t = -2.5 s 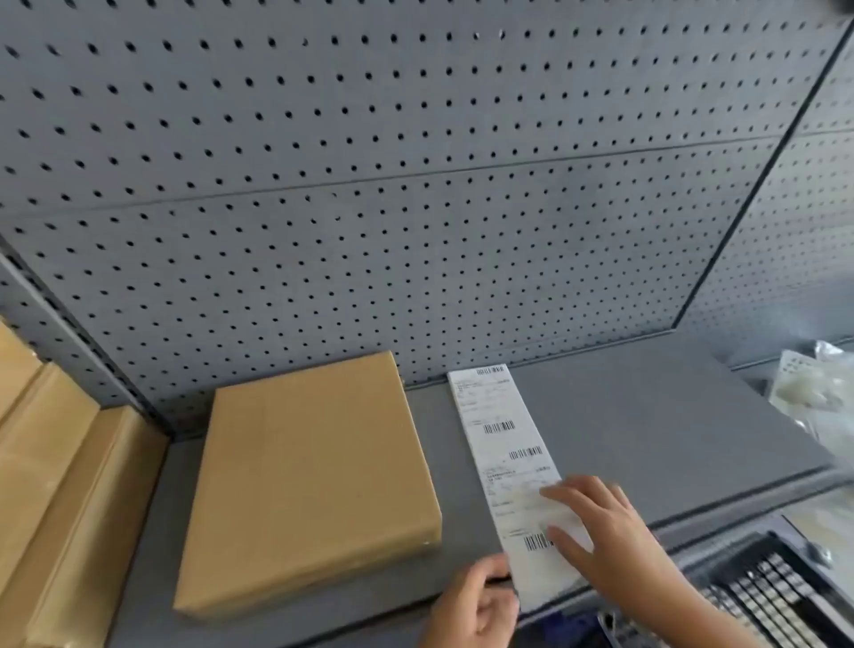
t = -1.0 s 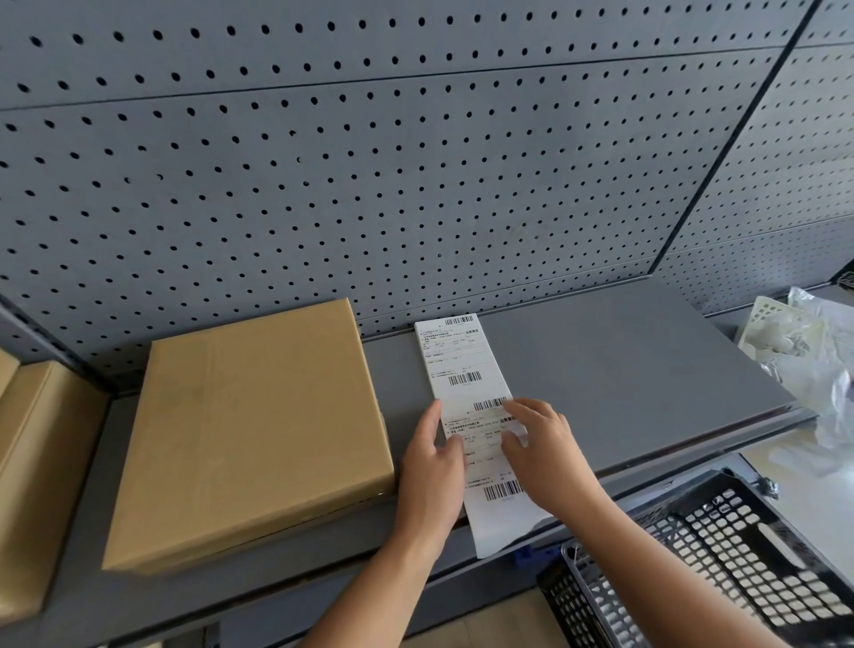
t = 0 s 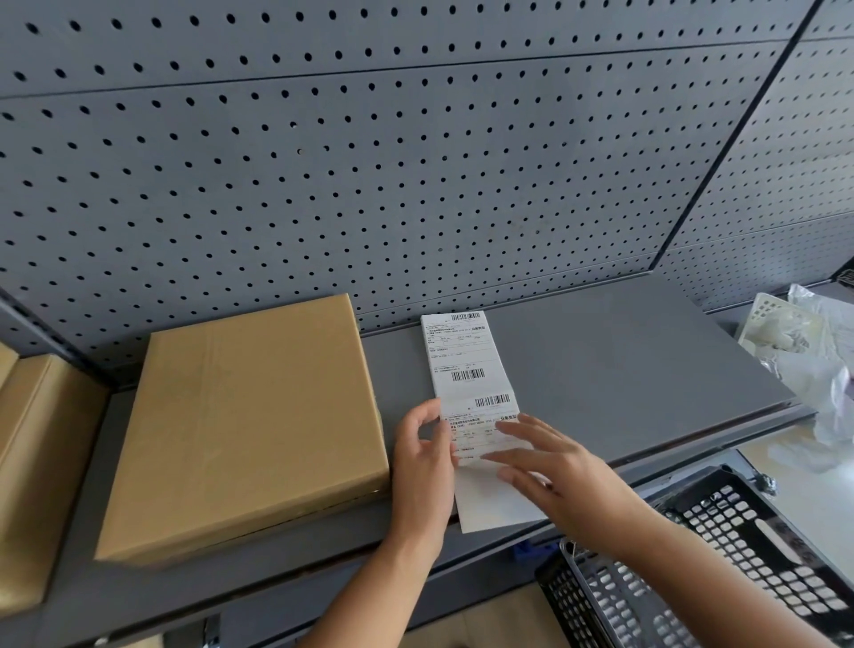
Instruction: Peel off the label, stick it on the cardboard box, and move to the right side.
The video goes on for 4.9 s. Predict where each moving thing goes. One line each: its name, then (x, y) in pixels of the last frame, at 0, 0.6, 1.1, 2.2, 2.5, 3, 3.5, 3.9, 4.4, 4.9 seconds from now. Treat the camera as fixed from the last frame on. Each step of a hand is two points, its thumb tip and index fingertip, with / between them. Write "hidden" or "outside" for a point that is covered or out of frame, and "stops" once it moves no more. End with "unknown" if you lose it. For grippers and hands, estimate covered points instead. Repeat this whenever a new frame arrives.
white shipping label: (483, 438) (491, 433) (505, 442) (506, 428) (514, 376) (514, 395) (516, 431) (492, 392) (308, 385) (241, 390)
white label backing strip: (476, 421) (481, 417) (485, 411) (483, 408) (487, 417) (487, 419) (486, 420) (485, 403) stops
left hand: (444, 419)/(446, 404) (457, 404)/(475, 398) (471, 405)/(480, 377) (461, 349)/(478, 352) (452, 342)/(464, 349) unknown
right hand: (503, 463)/(483, 448) (503, 495)/(488, 467) (492, 390)/(476, 360) (519, 370)/(512, 371) (555, 394)/(546, 396) unknown

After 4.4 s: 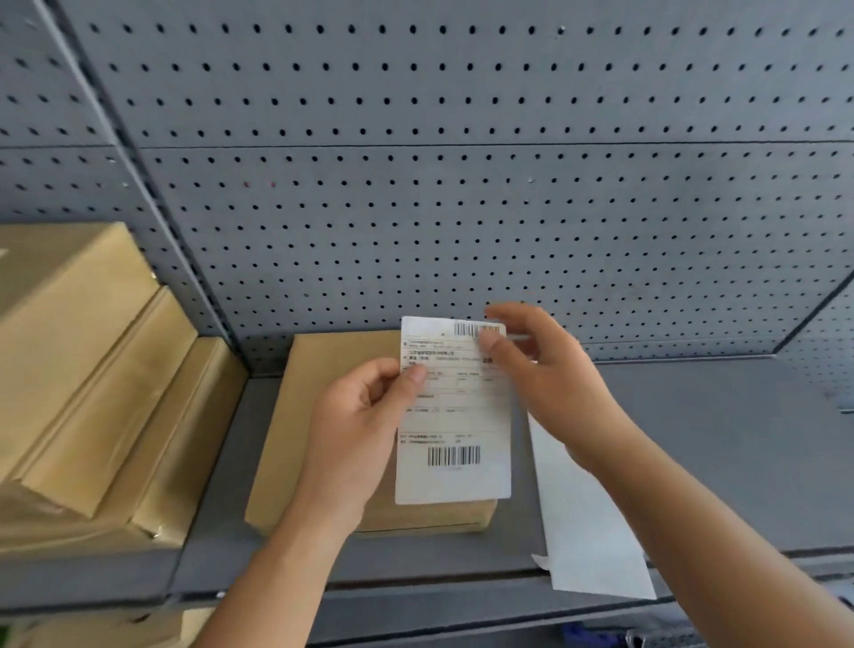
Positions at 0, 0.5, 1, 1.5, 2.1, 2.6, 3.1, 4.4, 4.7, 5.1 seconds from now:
brown cardboard box: (374, 430) (374, 430) (374, 430) (374, 430) (374, 430) (374, 430) (374, 430) (374, 430) (376, 433) (482, 403)
white shipping label: (454, 409) (373, 400) (373, 403) (374, 406) (371, 415) (373, 406) (373, 406) (373, 406) (377, 408) (482, 378)
left hand: (416, 368)/(427, 378) (337, 370)/(350, 377) (345, 372)/(337, 363) (345, 380)/(332, 367) (362, 379)/(363, 343) (344, 381)/(341, 343) (359, 409)/(360, 364) (303, 452)/(281, 396) (291, 457)/(303, 443) (395, 434)/(384, 421)
right hand: (478, 337)/(474, 327) (412, 363)/(411, 379) (409, 373)/(415, 369) (409, 374)/(414, 365) (379, 385)/(376, 365) (408, 378)/(411, 348) (375, 414)/(373, 379) (431, 466)/(457, 405) (469, 456)/(464, 441) (602, 422)/(584, 409)

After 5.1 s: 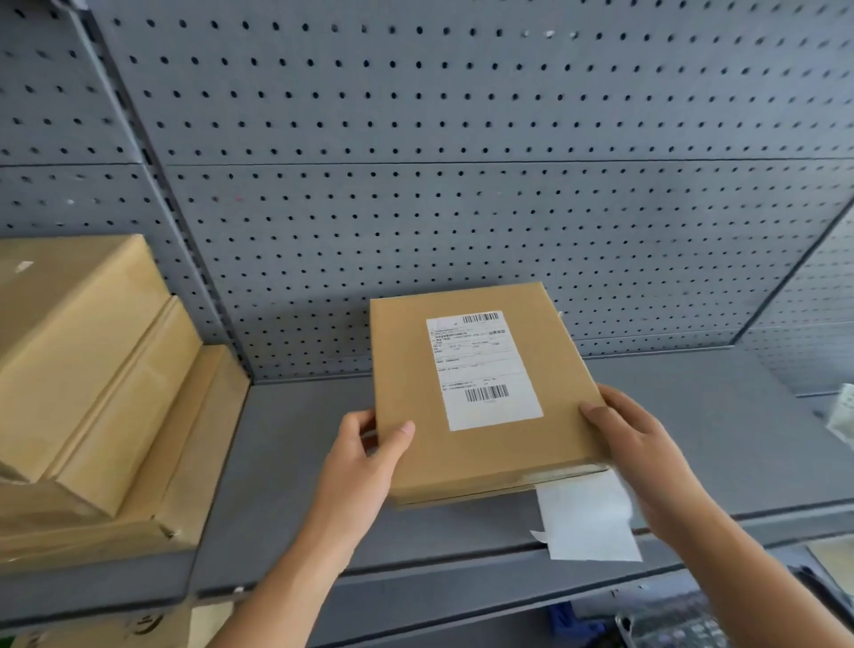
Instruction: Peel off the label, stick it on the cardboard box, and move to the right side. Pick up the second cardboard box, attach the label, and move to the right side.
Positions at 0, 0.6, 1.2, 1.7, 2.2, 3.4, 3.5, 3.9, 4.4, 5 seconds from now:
brown cardboard box: (483, 390) (707, 406) stops
brown cardboard box with white scuffs: (56, 341) (56, 341) (56, 341) (56, 341) (56, 341) outside outside (85, 331) (377, 383) (393, 426)
white shipping label: (482, 369) (711, 379) stops
left hand: (407, 421)/(394, 412) (657, 413)/(630, 420) (672, 424)/(636, 421) (542, 337)/(518, 318) (259, 246)/(242, 220) outside outside outside (265, 394)/(259, 385) (315, 437)/(300, 436)
right hand: (588, 402)/(572, 392) (839, 415)/(812, 401) (830, 419)/(812, 405) (719, 351)/(709, 335) (439, 283)/(430, 262) (26, 316)/(81, 299) (55, 313)/(75, 299) (252, 280)/(230, 255) (477, 357)/(463, 337) (478, 419)/(467, 394)

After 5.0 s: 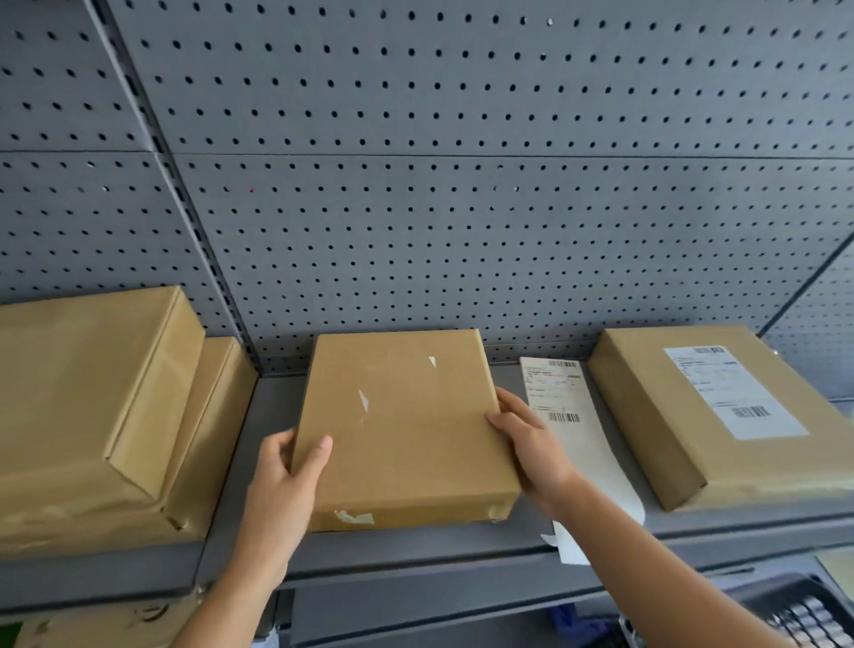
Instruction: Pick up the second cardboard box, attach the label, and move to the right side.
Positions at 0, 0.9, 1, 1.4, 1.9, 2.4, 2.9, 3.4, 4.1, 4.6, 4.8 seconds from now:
white shipping label: (558, 394) (558, 394) (558, 394) (558, 394) (580, 368) (576, 360) (574, 363) (571, 354) (577, 353) (610, 339) (600, 323)
white label backing strip: (587, 457) (587, 457) (587, 457) (606, 455) (624, 451) (624, 454) (618, 458) (622, 448) (624, 437) stops
left hand: (325, 433)/(309, 432) (512, 417)/(505, 381) (546, 421)/(541, 389) (577, 409)/(567, 410) (596, 396)/(604, 402) (602, 408)/(616, 402) (601, 408)/(615, 393) (606, 377)/(611, 385) (601, 370)/(610, 371) (602, 421)/(594, 411) (612, 413)/(602, 398)
right hand: (490, 420)/(479, 393) (570, 496)/(600, 453) (576, 495)/(603, 453) (616, 448)/(623, 423) (646, 450)/(642, 427) (614, 397)/(608, 386) (612, 391)/(612, 399) (624, 360)/(623, 362) (617, 384)/(618, 390) (665, 309)/(656, 314) (659, 294)/(650, 295)

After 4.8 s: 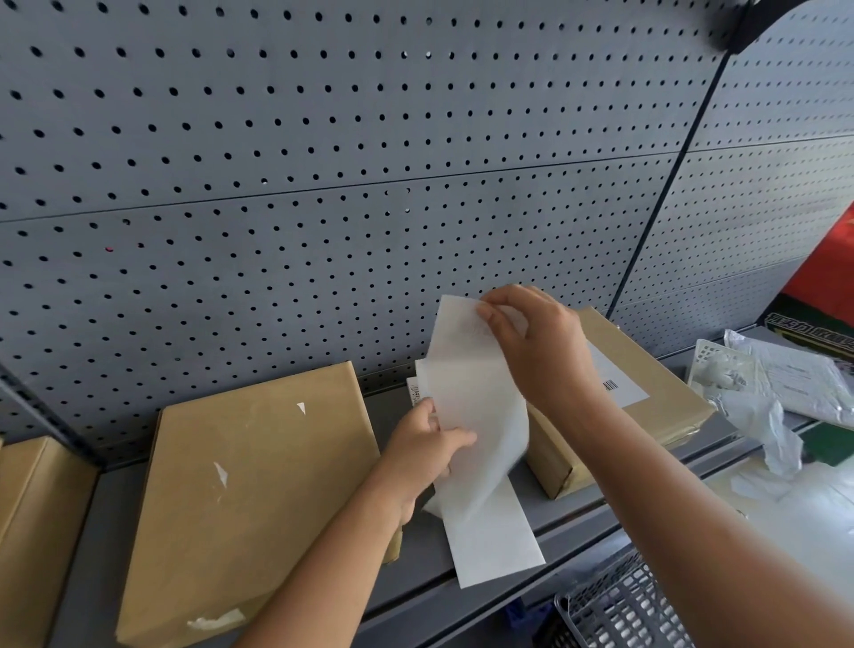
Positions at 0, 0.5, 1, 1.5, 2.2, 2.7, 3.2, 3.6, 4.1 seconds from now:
white shipping label: (467, 331) (457, 338) (471, 285) (422, 364) (286, 430) (234, 464) (254, 469) (259, 471) (261, 473)
white label backing strip: (480, 452) (464, 450) (466, 453) (456, 455) stops
left hand: (477, 425)/(469, 410) (451, 379)/(453, 386) (443, 401)/(445, 399) (376, 346)/(417, 359) (265, 411)/(281, 405) (199, 452)/(199, 439) (226, 456)/(207, 441) (230, 457)/(209, 436) (232, 458)/(201, 440)
right hand: (488, 305)/(483, 306) (481, 317)/(476, 318) (498, 292)/(488, 292) (448, 393)/(439, 388) (329, 394)/(321, 414) (282, 428)/(272, 445) (291, 430)/(299, 412) (295, 433)/(304, 417) (294, 437)/(301, 419)

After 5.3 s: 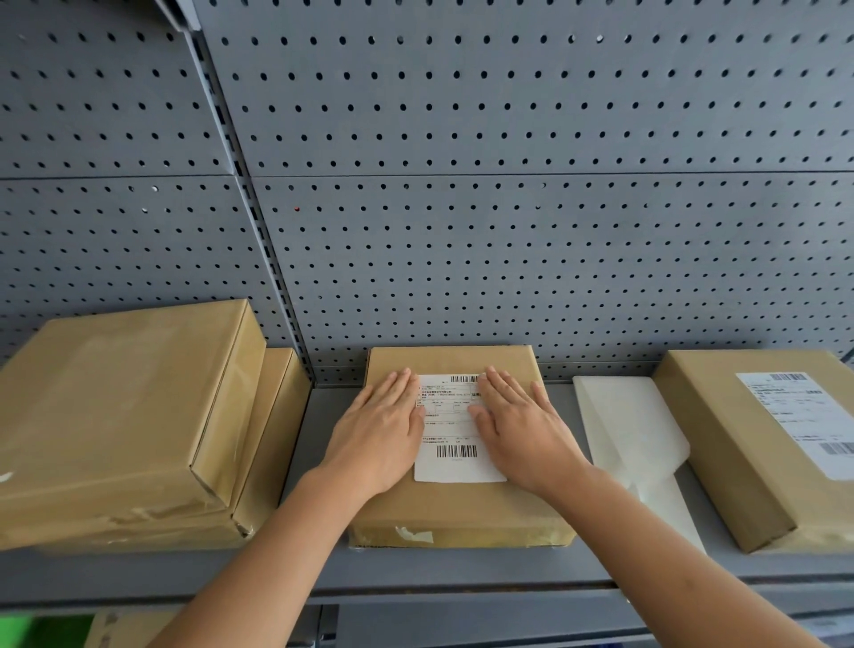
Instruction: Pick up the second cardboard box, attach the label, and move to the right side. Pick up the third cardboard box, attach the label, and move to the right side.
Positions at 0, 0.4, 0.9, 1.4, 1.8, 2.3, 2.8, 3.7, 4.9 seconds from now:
brown cardboard box with white scuffs: (456, 445) (456, 445) (456, 445) (456, 445) (459, 448) (480, 440) (682, 392) outside (752, 339)
white shipping label: (454, 428) (455, 428) (455, 428) (455, 428) (458, 430) (476, 419) (677, 366) outside hidden
left hand: (424, 403)/(418, 363) (444, 435)/(443, 388) (443, 453)/(443, 397) (428, 491)/(427, 428) (384, 464)/(358, 423) (392, 457)/(389, 444) (588, 394)/(564, 386) (843, 427)/(777, 427) (208, 289)/(189, 278)
right hand: (474, 406)/(479, 370) (462, 441)/(458, 396) (475, 454)/(476, 403) (494, 499)/(508, 443) (536, 477)/(561, 426) (572, 462)/(576, 429) (826, 429)/(818, 396) outside (526, 289)/(517, 262)

